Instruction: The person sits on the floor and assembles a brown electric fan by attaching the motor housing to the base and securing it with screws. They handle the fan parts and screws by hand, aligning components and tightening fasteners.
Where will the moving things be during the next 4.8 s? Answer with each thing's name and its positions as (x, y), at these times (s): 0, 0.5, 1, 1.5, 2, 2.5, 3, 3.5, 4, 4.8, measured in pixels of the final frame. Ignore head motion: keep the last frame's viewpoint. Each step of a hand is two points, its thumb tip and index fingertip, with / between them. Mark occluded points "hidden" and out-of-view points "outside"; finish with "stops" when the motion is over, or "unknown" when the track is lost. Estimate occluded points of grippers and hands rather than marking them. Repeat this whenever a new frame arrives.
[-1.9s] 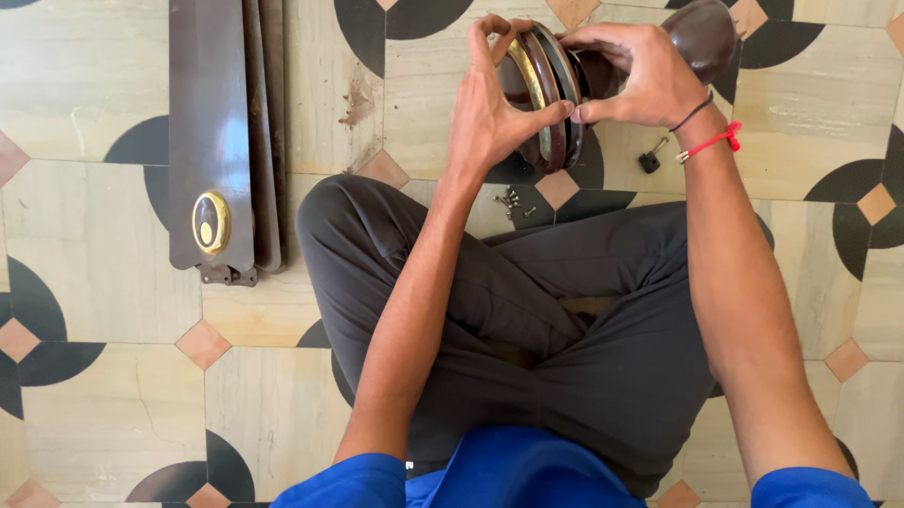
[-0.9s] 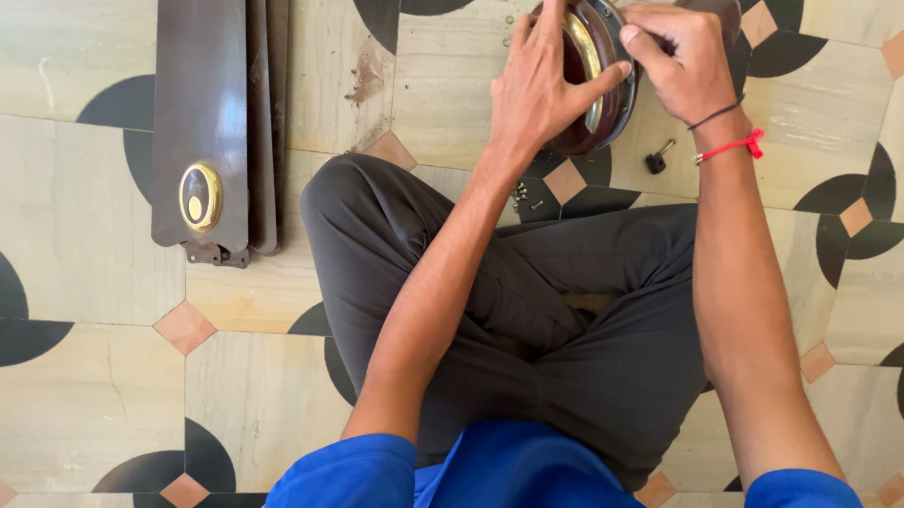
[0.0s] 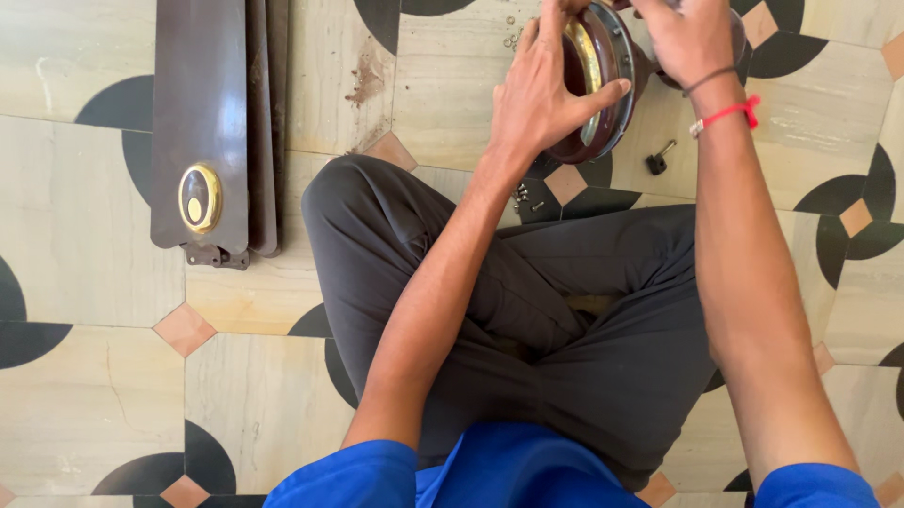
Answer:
brown fan motor housing with downrod and canopy: (638, 68) (629, 95) (625, 94) (627, 80) (644, 75) (630, 82) (615, 84) (609, 89) (608, 102) (636, 103)
round brown motor cover with gold ring: (582, 78) (566, 85) (562, 87) (557, 84) (581, 84) (557, 87) (545, 87) (545, 88) (551, 95) (580, 97)
left hand: (618, 88)/outside (599, 93)/outside (591, 97)/(556, 9) (585, 92)/(542, 0) (611, 83)/(568, 2) (579, 78)/(545, 2) (549, 81)/(518, 1) (547, 80)/(520, 5) (551, 82)/(553, 27) (598, 105)/(594, 29)
right hand: outside (597, 177)/(620, 44) (584, 162)/(616, 16) (601, 122)/(593, 31) (627, 94)/(606, 57) (600, 107)/(606, 34) (582, 105)/(591, 35) (576, 108)/(595, 30) (572, 110)/(596, 50) (628, 105)/(621, 53)

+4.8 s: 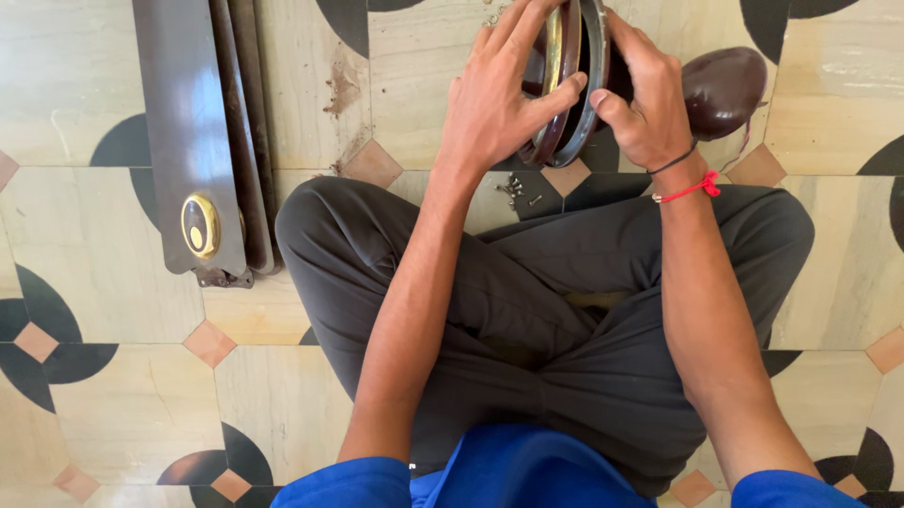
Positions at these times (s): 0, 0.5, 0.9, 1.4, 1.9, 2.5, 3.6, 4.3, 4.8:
brown fan motor housing with downrod and canopy: (616, 79) (595, 79) (589, 77) (567, 92) (562, 94) stops
round brown motor cover with gold ring: (548, 78) (534, 73) (529, 76) (515, 72) (514, 71) (524, 70) (531, 66) (537, 69) (495, 57)
left hand: (573, 84)/outside (546, 60)/outside (542, 57)/outside (515, 50)/outside (515, 48)/outside (524, 44)/outside (533, 51)/outside (548, 55)/outside (510, 54)/outside
right hand: (590, 91)/(599, 13) (557, 79)/(581, 9) (547, 91)/(570, 8) (525, 146)/(561, 2) (518, 146)/(568, 12) (523, 129)/(576, 10) (523, 130)/(578, 7) (528, 122)/(576, 14) (523, 107)/(541, 9)

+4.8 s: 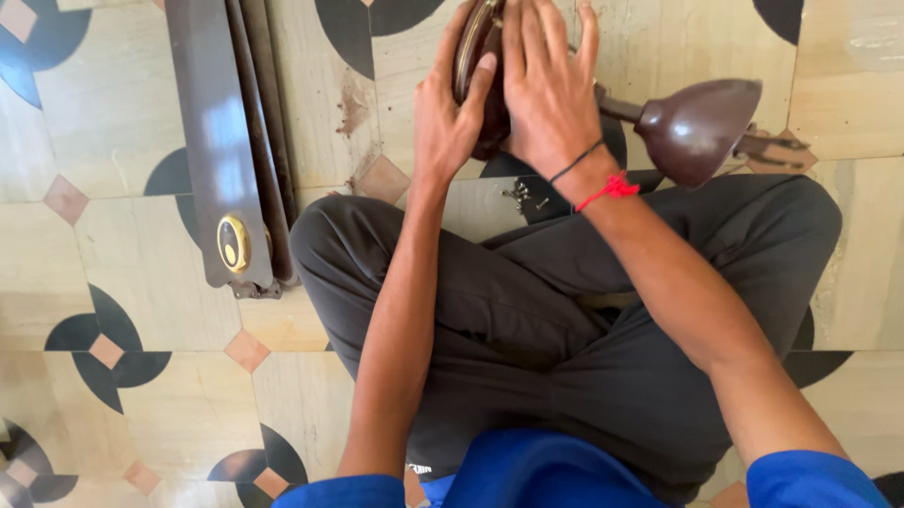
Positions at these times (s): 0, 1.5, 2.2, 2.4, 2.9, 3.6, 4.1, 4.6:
brown fan motor housing with downrod and canopy: (544, 87) (500, 98) (554, 85) (560, 96) (560, 105) (564, 96) (569, 92) (563, 100)
left hand: (486, 59)/(466, 2) (449, 18)/outside (471, 64)/(464, 43) (476, 105)/(465, 79) (509, 160)/(490, 167) (515, 155)/(478, 132) (519, 155)/(481, 94) (520, 197)/(497, 59)
right hand: (511, 108)/(513, 9) (505, 143)/(505, 99) (550, 116)/(592, 49) (563, 122)/(595, 55) (579, 120)/(600, 48) (589, 117)/(586, 97) (586, 151)/(609, 109) (585, 181)/(594, 127)

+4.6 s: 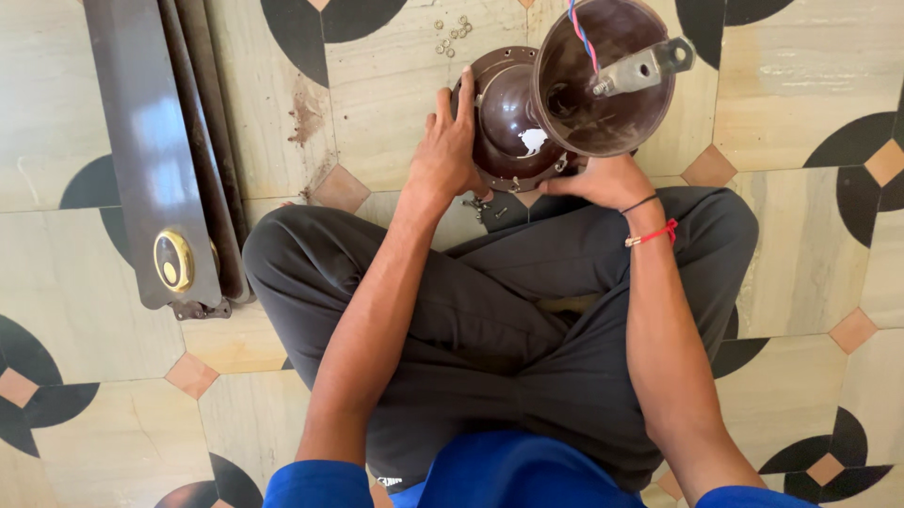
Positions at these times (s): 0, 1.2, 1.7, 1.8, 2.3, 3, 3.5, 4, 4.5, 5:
brown fan motor housing with downrod and canopy: (524, 111) (519, 102) (521, 88) (516, 84) stops
left hand: (485, 202)/(462, 69) (500, 196)/(469, 53) (506, 180)/(461, 39) (508, 177)/(459, 38) (510, 170)/(462, 37) (508, 167)/(466, 43) (510, 172)/(467, 40) (511, 173)/(473, 37) (510, 177)/(477, 39) (467, 115)/(440, 62)
right hand: (546, 187)/(551, 138) (544, 186)/(553, 133) (545, 156)/(558, 94) (558, 125)/(557, 92) (573, 91)/(556, 92) (570, 86)/(548, 98) (582, 91)/(555, 98) (585, 92)/(563, 94) (587, 88)/(564, 91) (571, 104)/(584, 63)

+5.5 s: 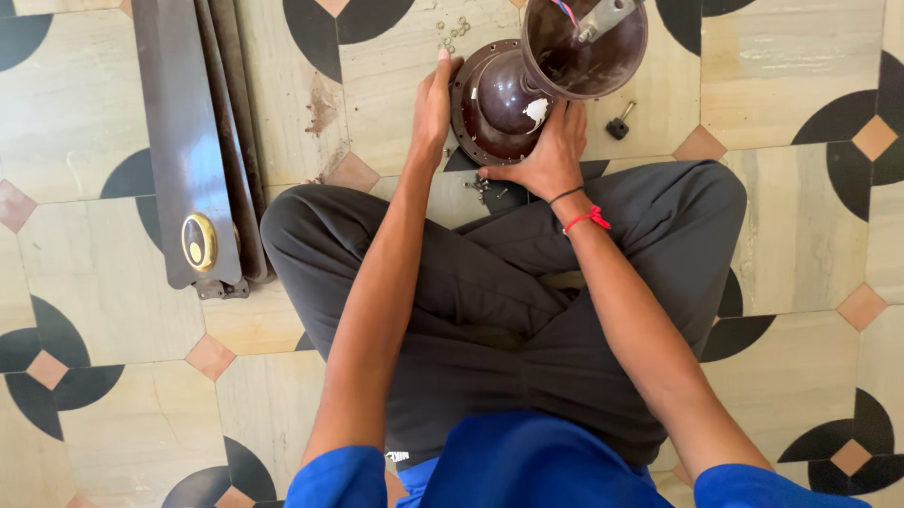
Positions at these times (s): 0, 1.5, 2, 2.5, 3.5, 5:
brown fan motor housing with downrod and canopy: (516, 93) (519, 92) (515, 86) (504, 77) (511, 63) (516, 86)
left hand: (441, 56)/(456, 63) (459, 59)/(471, 56) (468, 66)/(461, 52) (441, 84)/(435, 63) (440, 74)/(432, 55) (440, 93)/(433, 95)
right hand: (481, 170)/(556, 79) (525, 136)/(558, 77) (527, 130)/(549, 91) (518, 123)/(527, 88) (566, 82)/(561, 68) (498, 201)/(503, 173)

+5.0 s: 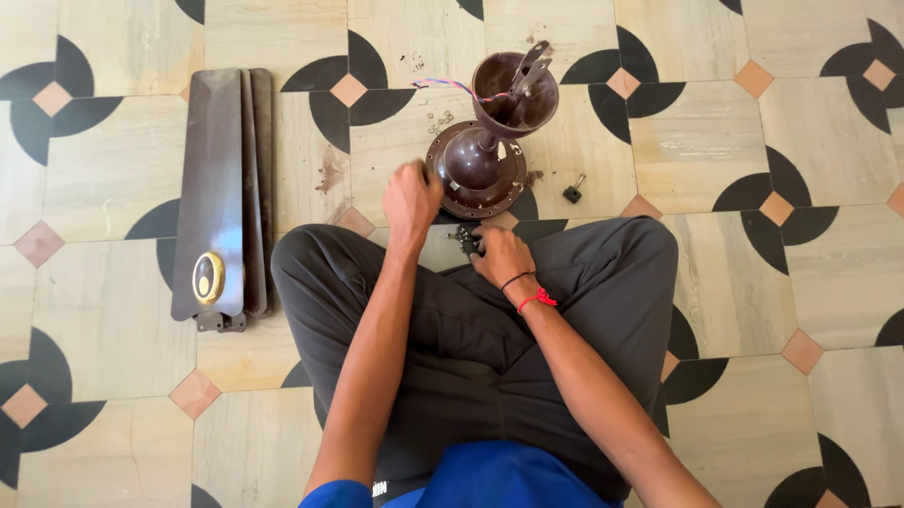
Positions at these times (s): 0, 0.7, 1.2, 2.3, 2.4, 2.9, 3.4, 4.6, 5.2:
left hand: (429, 173)/(425, 177) (442, 221)/(449, 208) (450, 229)/(454, 214) (451, 184)/(428, 164) (452, 184)/(429, 165) (436, 157)/(430, 156) (453, 180)/(452, 195) (406, 142)/(431, 97) (420, 133)/(433, 123)
right hand: (474, 254)/(477, 233) (493, 243)/(476, 224) (480, 244)/(474, 223) (492, 196)/(504, 192) (497, 190)/(516, 179) (504, 187)/(511, 174) (522, 188)/(523, 172) (520, 209)/(512, 198) (514, 213)/(516, 204)

